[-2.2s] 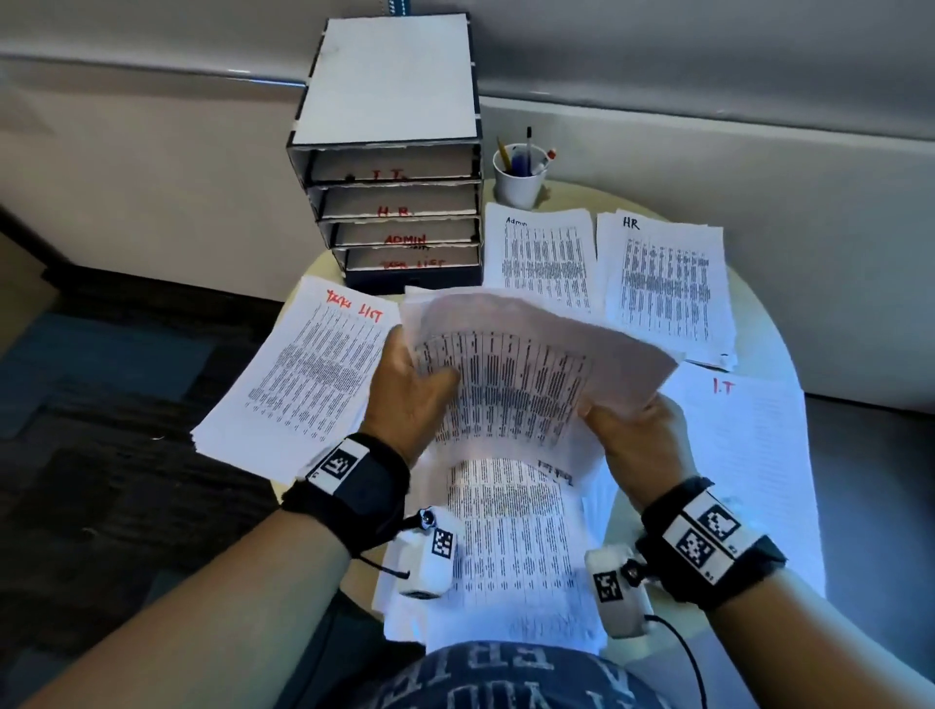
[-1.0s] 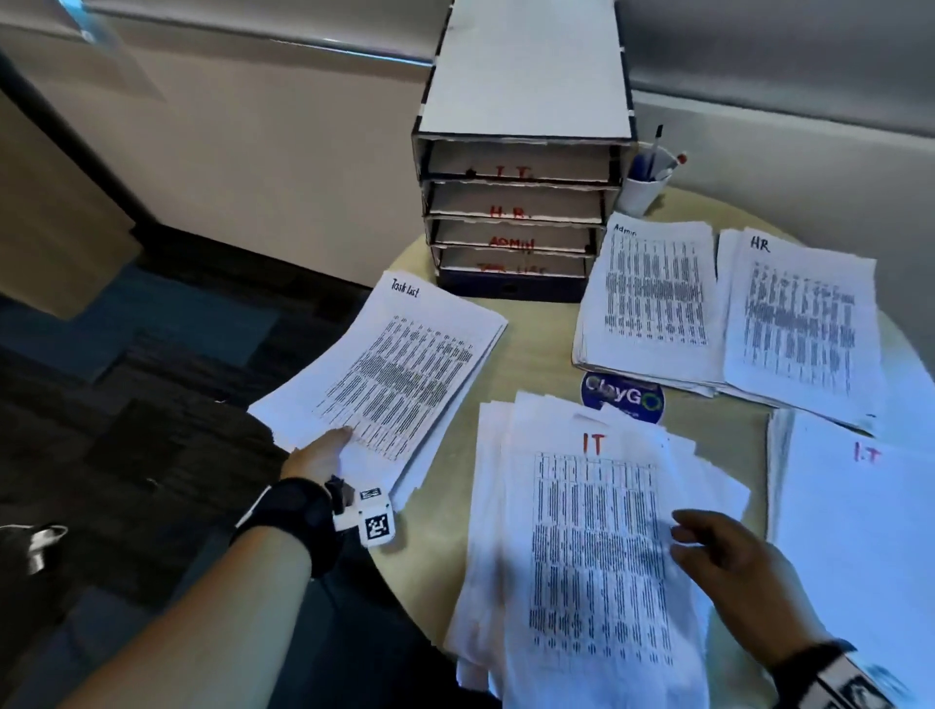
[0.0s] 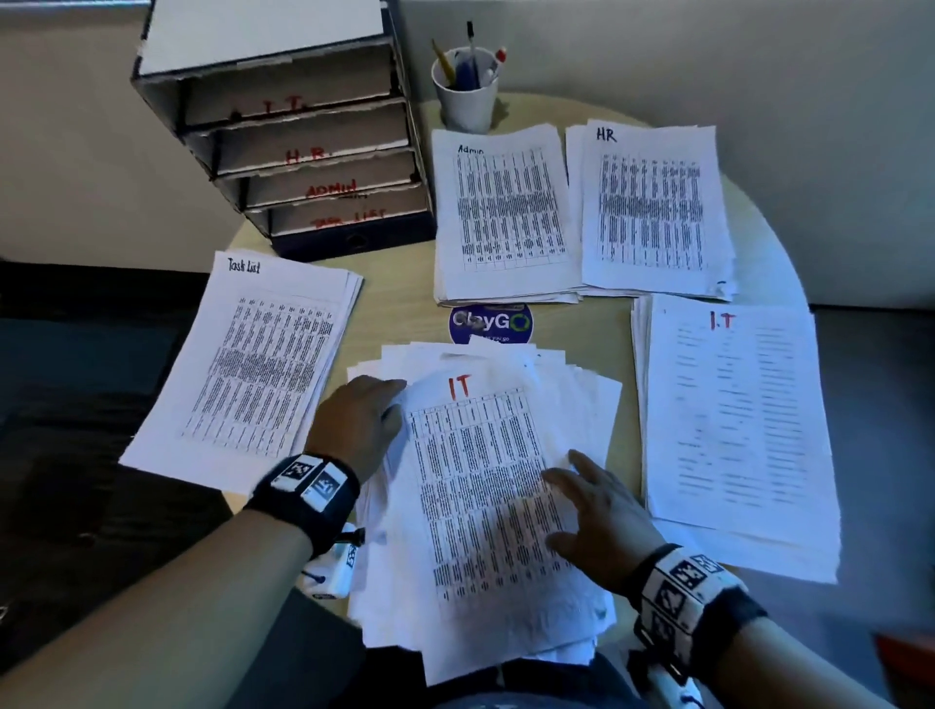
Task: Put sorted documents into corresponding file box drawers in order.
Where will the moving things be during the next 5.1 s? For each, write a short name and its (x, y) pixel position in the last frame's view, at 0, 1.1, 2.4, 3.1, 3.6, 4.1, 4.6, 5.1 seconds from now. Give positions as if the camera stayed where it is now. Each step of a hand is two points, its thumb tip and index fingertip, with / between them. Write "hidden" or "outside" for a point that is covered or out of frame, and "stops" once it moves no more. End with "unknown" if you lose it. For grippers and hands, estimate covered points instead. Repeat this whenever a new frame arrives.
IT paper sheets: (489, 504) (514, 532) (514, 503) (514, 493) (537, 519) (520, 504) (511, 526) (519, 533)
left hand: (395, 406)/(398, 387) (421, 434)/(407, 381) (407, 382)/(413, 389) (425, 380)/(386, 399) (404, 389)/(402, 392) (395, 407)/(407, 391) (402, 412)/(429, 395) (432, 427)/(433, 378)
right hand: (543, 534)/(541, 465) (578, 470)/(576, 458) (564, 412)/(564, 388) (564, 391)/(562, 383) (617, 431)/(603, 428) (559, 425)/(559, 413) (558, 457)/(563, 456) (589, 484)/(600, 422)

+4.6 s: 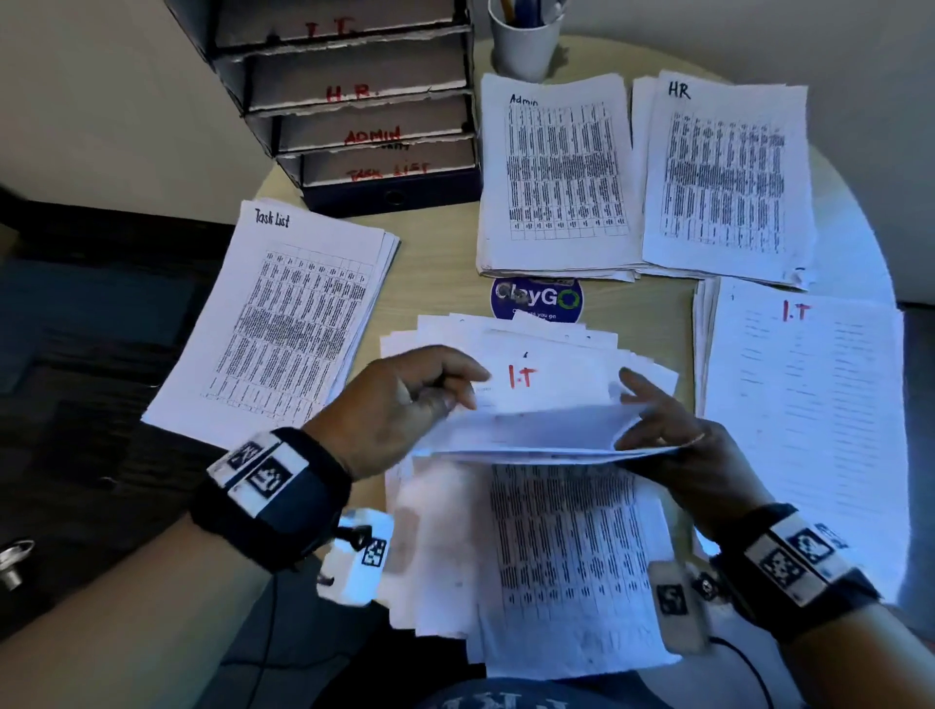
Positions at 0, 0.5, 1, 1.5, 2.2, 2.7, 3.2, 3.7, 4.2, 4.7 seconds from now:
IT paper sheets: (562, 526) (573, 535) (598, 550) (575, 460) (600, 423) (646, 237) (572, 398) (578, 344) (725, 395) (896, 469)
left hand: (449, 393)/(484, 378) (469, 406)/(471, 354) (476, 436)/(483, 445) (486, 437)/(471, 423) (378, 312)/(309, 221) (452, 257)/(455, 218) (461, 327)/(455, 298) (433, 329)/(432, 310) (609, 328)/(602, 315) (566, 432)/(565, 373)
right hand: (617, 454)/(620, 453) (655, 488)/(665, 419) (632, 495)/(637, 484) (632, 382)/(670, 337) (673, 388)/(700, 394) (695, 318)/(706, 289) (630, 351)/(656, 304) (640, 353)/(656, 323) (890, 381)/outside outside

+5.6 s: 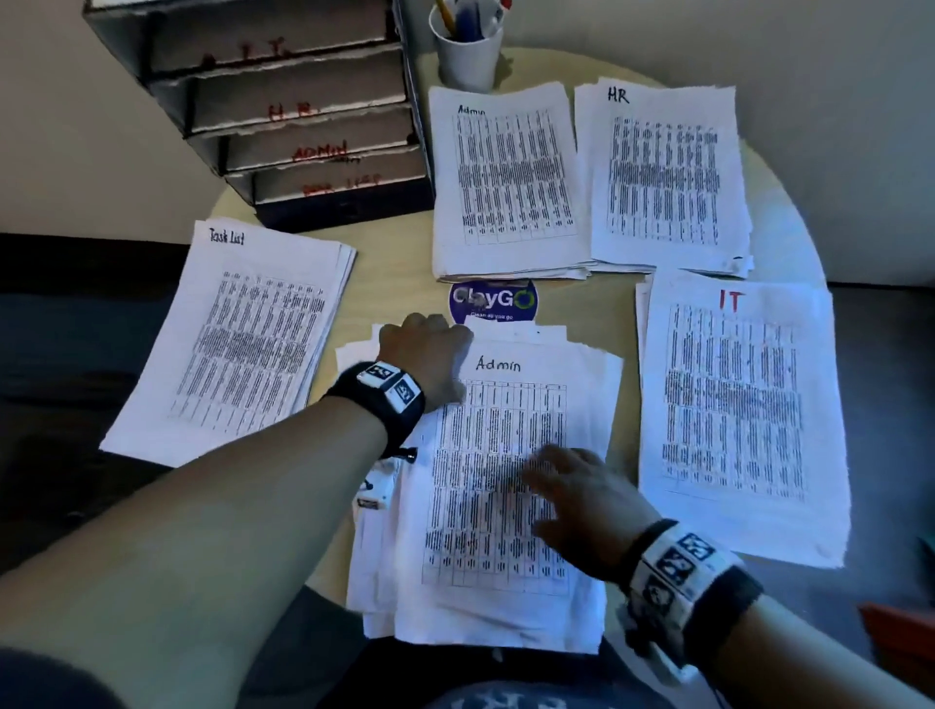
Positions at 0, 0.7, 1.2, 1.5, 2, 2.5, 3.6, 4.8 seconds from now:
Admin paper sheets: (497, 485) (489, 483) (497, 478) (495, 479) (540, 524) (506, 503) (525, 520) (507, 500)
left hand: (465, 390)/(463, 345) (430, 352)/(432, 355) (411, 350)/(381, 375) (412, 374)/(416, 349) (403, 349)/(396, 369) (399, 366)/(420, 378) (403, 375)/(416, 359) (414, 397)/(400, 405)
right hand: (533, 523)/(518, 475) (531, 502)/(527, 470) (560, 378)/(577, 393) (581, 387)/(573, 397) (640, 438)/(639, 427) (580, 448)/(591, 439) (602, 484)/(597, 471) (604, 407)/(587, 381)

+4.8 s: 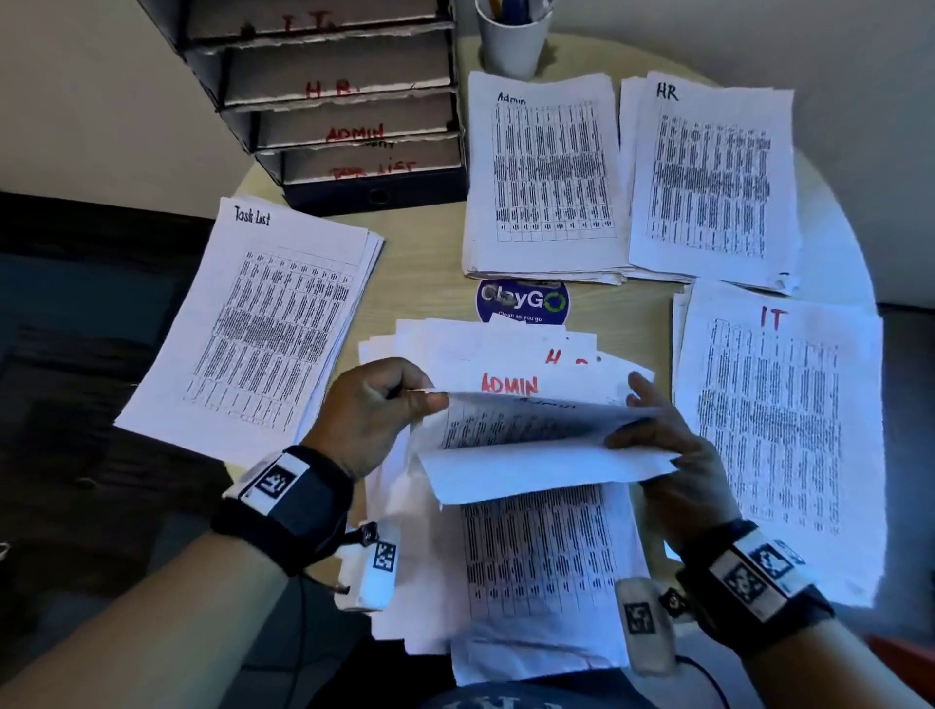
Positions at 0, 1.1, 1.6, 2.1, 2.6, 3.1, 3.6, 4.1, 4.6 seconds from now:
Admin paper sheets: (538, 519) (550, 538) (556, 539) (563, 539) (511, 447) (502, 442) (535, 176) (507, 336) (505, 328)
left hand: (441, 400)/(426, 407) (462, 421)/(468, 423) (465, 404)/(462, 359) (441, 429)/(444, 430) (446, 434)/(422, 409) (490, 381)/(500, 399) (405, 289)/(406, 266) (388, 339)/(379, 314) (386, 361)/(393, 328)
right hand: (638, 423)/(621, 395) (622, 470)/(621, 461) unknown

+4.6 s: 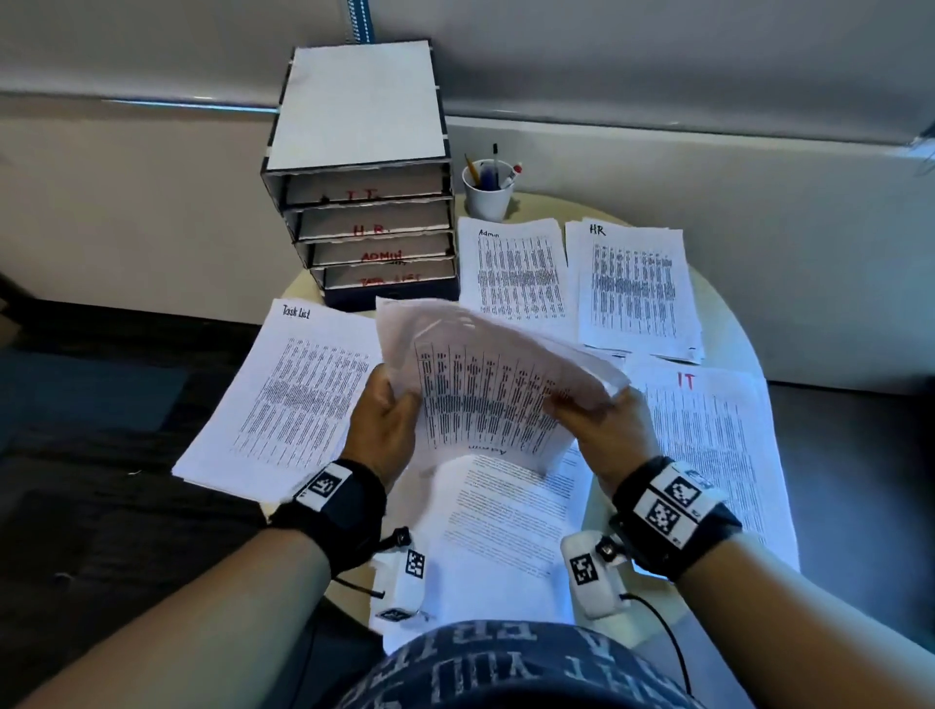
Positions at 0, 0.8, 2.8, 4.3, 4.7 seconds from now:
Admin paper sheets: (489, 392) (539, 366) (513, 283) stops
H.R. paper sheets: (504, 534) (504, 534) (504, 534) (532, 453) (496, 462)
left hand: (416, 388)/(418, 371) (469, 351)/(464, 354) (408, 546)/(430, 498) (479, 505)/(476, 500) (415, 450)/(408, 433)
right hand: (545, 405)/(555, 383) (646, 344)/(702, 259) (561, 310)/(575, 301) (568, 519)/(602, 471) (572, 486)/(578, 482)

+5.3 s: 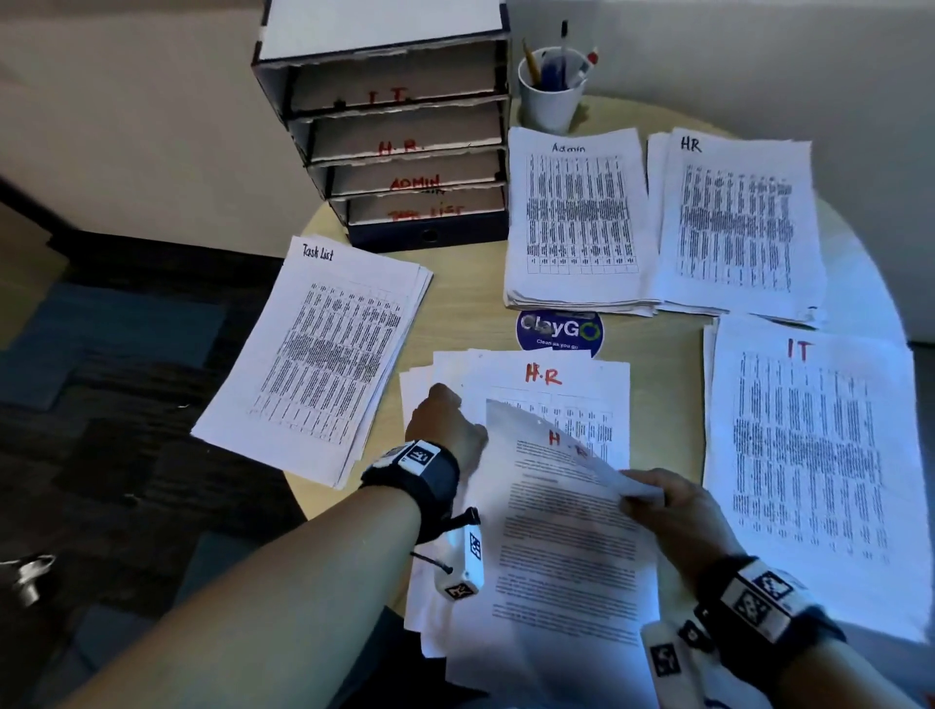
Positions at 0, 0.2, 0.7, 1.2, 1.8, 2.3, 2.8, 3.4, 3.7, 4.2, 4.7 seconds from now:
H.R. paper sheets: (562, 548) (561, 552) (550, 545) (566, 541) (573, 551) (574, 515) (591, 532) (581, 521) (580, 523) (579, 542) (575, 492)
left hand: (476, 431)/(455, 405) (475, 445)/(472, 429) (473, 417)/(463, 416) (440, 463)/(477, 451) (464, 413)/(462, 414) (490, 429)/(483, 391) (463, 407)/(446, 377) (483, 441)/(487, 419) (455, 410)/(468, 401) (492, 449)/(506, 442) (499, 430)/(500, 440)
right hand: (621, 506)/(617, 486) (619, 507)/(613, 487) (617, 512)/(618, 502) (630, 497)/(643, 475) (634, 534)/(632, 513) (632, 469)/(637, 448) (665, 498)/(675, 496) (641, 484)/(632, 443) (648, 493)/(654, 471) (643, 490)/(641, 475) (625, 457)/(635, 422)

